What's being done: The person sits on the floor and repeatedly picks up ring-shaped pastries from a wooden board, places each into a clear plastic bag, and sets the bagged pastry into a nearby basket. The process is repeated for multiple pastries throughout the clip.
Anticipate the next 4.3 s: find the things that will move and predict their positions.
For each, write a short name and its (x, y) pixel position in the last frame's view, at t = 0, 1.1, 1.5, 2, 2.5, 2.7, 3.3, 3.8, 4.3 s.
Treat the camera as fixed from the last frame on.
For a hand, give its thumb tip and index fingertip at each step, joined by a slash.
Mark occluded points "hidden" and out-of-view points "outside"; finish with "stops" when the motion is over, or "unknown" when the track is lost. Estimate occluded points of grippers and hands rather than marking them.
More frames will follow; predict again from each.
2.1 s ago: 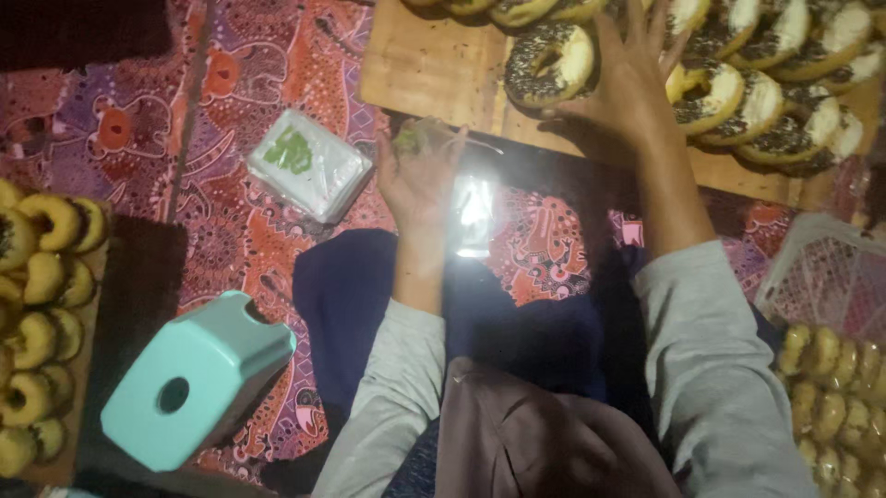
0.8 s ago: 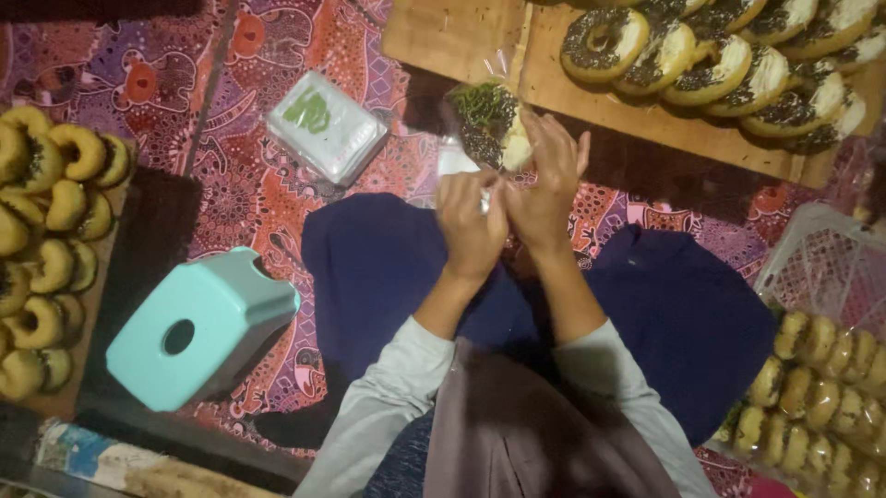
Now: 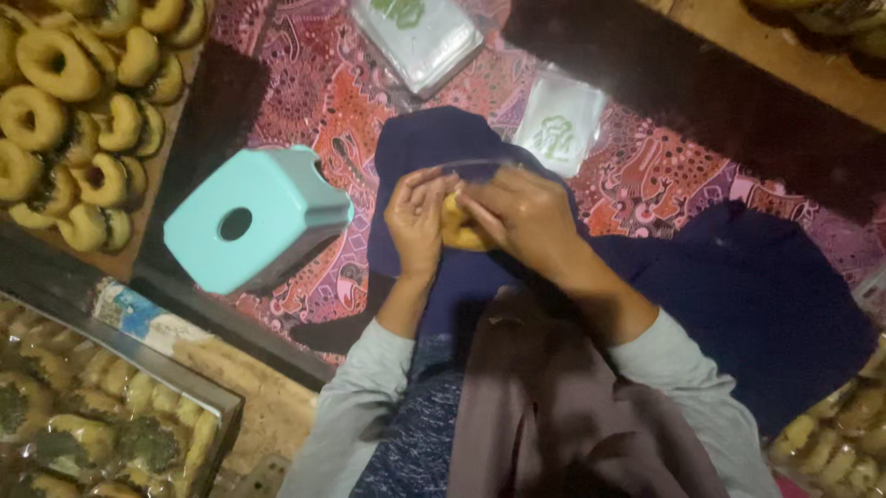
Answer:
chocolate and cheese donut: (465, 221) (485, 176) (474, 155) outside hidden hidden hidden hidden hidden
chocolate and cheese donut: outside outside outside outside outside outside outside outside (675, 45)
clear plastic bag with green logo: (465, 205) (485, 176) (474, 155) outside hidden hidden hidden hidden hidden
clear plastic bag with green logo: (558, 125) (558, 125) (558, 125) (557, 119) (589, 93) (746, 157) (793, 76) outside (657, 29)
left hand: (437, 184)/(437, 168) (436, 172)/(445, 186) (457, 187)/(455, 200) (560, 94)/(566, 80) (578, 111)/(597, 105) (691, 168)/(722, 148) (745, 115)/(757, 85) outside outside
right hand: (466, 198)/(464, 187) (521, 151)/(509, 159) (528, 162)/(553, 143) outside unknown

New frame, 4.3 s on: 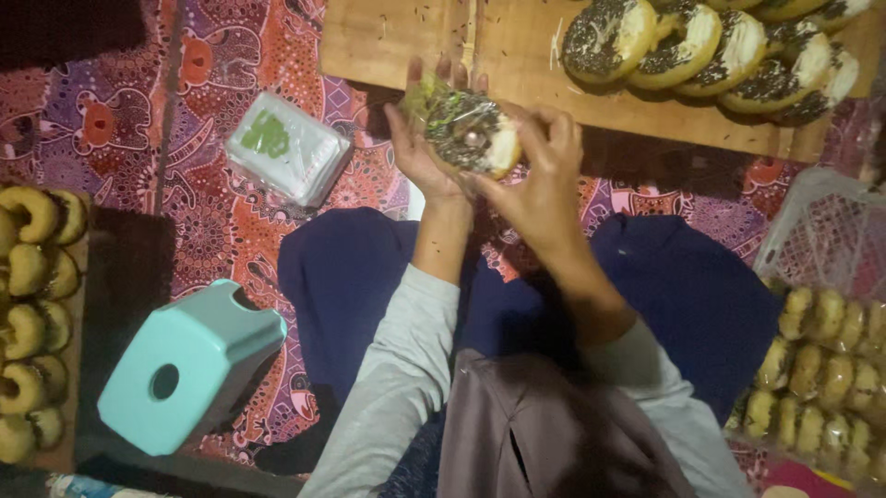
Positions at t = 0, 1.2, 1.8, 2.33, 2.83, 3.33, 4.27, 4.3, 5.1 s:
chocolate and cheese donut: (473, 136) (354, 350) (367, 329) (371, 296) (534, 232) (545, 236) stops
chocolate and cheese donut: (609, 39) hidden hidden hidden hidden hidden hidden hidden (485, 86)
clear plastic bag with green logo: (454, 127) (355, 333) (369, 325) (372, 295) (534, 232) (537, 234) (543, 238) stops
clear plastic bag with green logo: hidden (442, 195) (442, 195) (442, 195) (457, 191) (448, 189) (458, 119) (457, 120) (393, 158)
left hand: (390, 110)/(421, 70) (336, 304)/(335, 291) (305, 296)/(332, 277) (339, 313)/(346, 318) (456, 166)/(451, 146) (432, 164)/(417, 138) (418, 97)/(443, 82) (414, 99)/(442, 82) (349, 145)/(370, 139)
right hand: (474, 183)/(509, 111) (344, 326)/(321, 311) (386, 294)/(370, 284) (400, 281)/(413, 288) (548, 191)/(553, 187) (465, 185)/(467, 172) unknown

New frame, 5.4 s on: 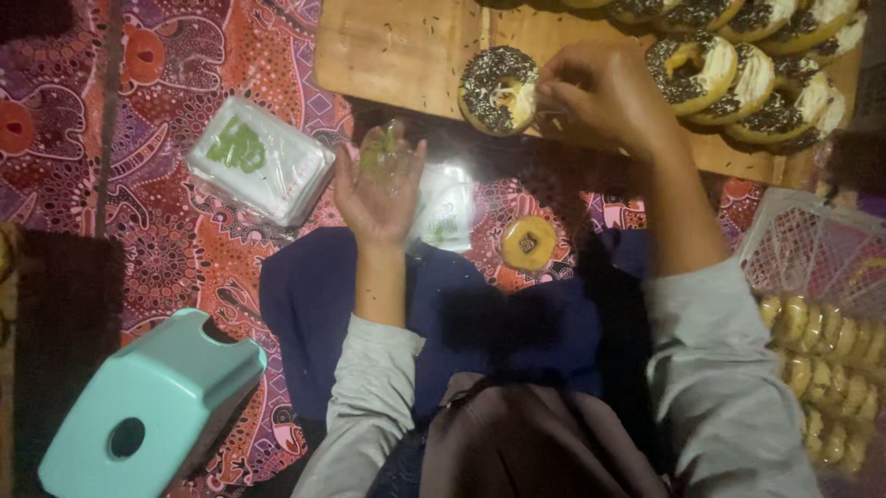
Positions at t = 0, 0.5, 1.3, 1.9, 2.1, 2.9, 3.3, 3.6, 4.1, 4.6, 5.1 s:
chocolate and cheese donut: (500, 90) (511, 30) (468, 78) (468, 78) (468, 78) (468, 78) (464, 87) (420, 187) (402, 182) (354, 354) (372, 358)
clear plastic bag with green logo: (383, 159) (369, 157) (364, 151) (356, 159) (352, 158) (351, 159) (354, 163) (386, 178) (393, 193) (351, 358) (366, 372)
left hand: (337, 146)/(372, 132) (326, 143)/(361, 127) (322, 138)/(357, 122) (320, 146)/(350, 131) (319, 147)/(350, 129) (317, 146)/(348, 128) (320, 152)/(354, 129) (324, 164)/(354, 125) (447, 246)/(422, 229) (323, 328)/(325, 316) (340, 330)/(339, 317)
right hand: (550, 87)/(557, 67) (503, 59)/outside (534, 98)/(542, 89) (519, 79)/(524, 70) (505, 99)/(491, 87) (529, 78)/(540, 34) (454, 133)/(499, 65) (427, 232)/(451, 167) (411, 216)/(432, 155) (368, 348)/(364, 332) (381, 292)/(359, 268)

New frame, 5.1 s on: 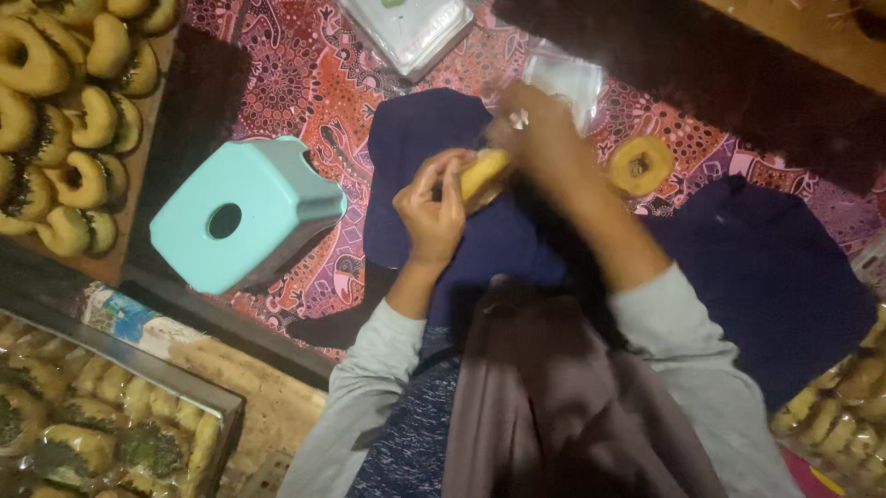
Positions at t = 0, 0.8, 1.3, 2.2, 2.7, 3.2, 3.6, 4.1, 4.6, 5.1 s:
chocolate and cheese donut: (480, 177) (470, 154) (640, 150) (654, 168) stops
chocolate and cheese donut: outside outside outside outside outside outside (731, 48) (718, 38) (496, 206) (508, 201)
clear plastic bag with green logo: (480, 173) (471, 154) (641, 150) (654, 168) stops
clear plastic bag with green logo: (565, 86) (565, 86) (573, 100) (625, 61) (759, 41) (703, 19) (786, 20) (757, 28) (517, 190) (527, 194)
left hand: (446, 165)/(448, 155) (431, 176)/(433, 188) (565, 104)/(565, 81) (584, 62)/(576, 21) (651, 82)/(645, 29) (609, 4)/(647, 2) (602, 12)/outside (654, 149)/(678, 122) (444, 169)/(458, 167) (452, 186)/(458, 174)
right hand: (498, 136)/(489, 101) (511, 150)/(518, 163) (657, 135)/(662, 123) (621, 71)/(616, 59) (663, 121)/(677, 82) (821, 55)/outside (664, 109)/(755, 47) (653, 100)/(728, 31) (490, 200)/(492, 189) (511, 164)/(507, 130)

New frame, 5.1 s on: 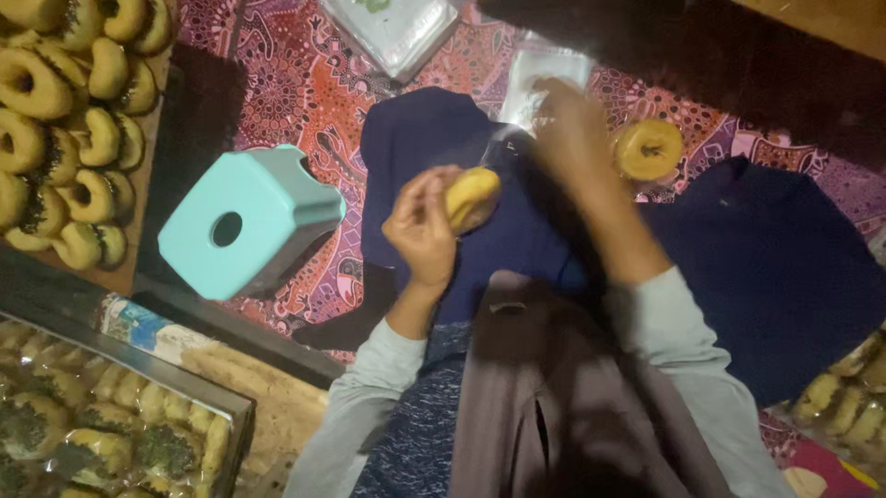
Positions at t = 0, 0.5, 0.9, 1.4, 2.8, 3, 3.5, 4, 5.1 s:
chocolate and cheese donut: (471, 198) (483, 214) (468, 168) (657, 156) hidden hidden outside stops
chocolate and cheese donut: outside outside outside outside outside outside outside outside (673, 51)
clear plastic bag with green logo: (475, 191) (484, 208) (473, 166) (658, 155) hidden hidden outside stops
clear plastic bag with green logo: (540, 83) (540, 83) (540, 83) (540, 83) (558, 82) (619, 79) (771, 52) (714, 16) (651, 59)
left hand: (433, 184)/(440, 171) (445, 166)/(462, 166) (437, 182)/(439, 197) (639, 123)/(617, 114) (574, 109)/(585, 94) (629, 102)/(617, 43) (712, 95)/(721, 42) outside (657, 146)/(668, 131)
right hand: (493, 158)/(488, 124) (507, 172)/(489, 170) (532, 155)/(541, 152) (673, 158)/(687, 151) (712, 144)/(750, 111) (647, 95)/(645, 87) (722, 102)/(766, 31) (873, 54)/outside (631, 105)/(679, 39)

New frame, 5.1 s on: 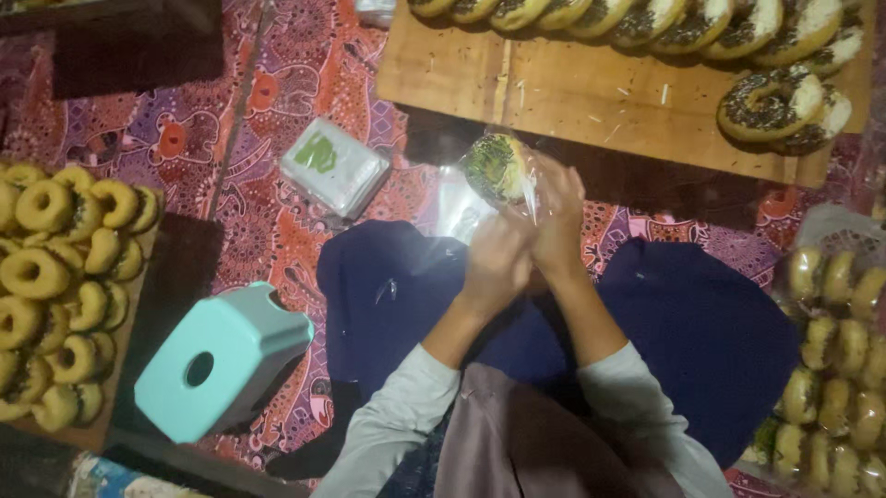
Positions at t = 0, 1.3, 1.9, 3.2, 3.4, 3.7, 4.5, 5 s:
chocolate and cheese donut: (497, 169) (383, 291) (374, 265) (578, 244) stops
chocolate and cheese donut: (432, 6) hidden hidden hidden hidden hidden (449, 46) (412, 131)
clear plastic bag with green logo: (498, 172) (394, 279) (377, 264) (578, 244) stops
clear plastic bag with green logo: (457, 205) (457, 205) (457, 205) (470, 201) (470, 198) (467, 163) (360, 126) (389, 131)
left hand: (533, 230)/(533, 218) (370, 303)/(364, 298) (345, 282)/(348, 298) (452, 191)/(454, 181) (443, 177)/(440, 171) (470, 191)/(466, 175) (307, 123)/(331, 94) (391, 167)/(375, 135)
right hand: (510, 201)/(525, 152) (412, 311)/(406, 273) (410, 261)/(422, 264) (486, 186)/(479, 174) (496, 188)/(490, 165) (477, 188)/(469, 152) (417, 78)/(429, 15) (402, 171)/(422, 106)

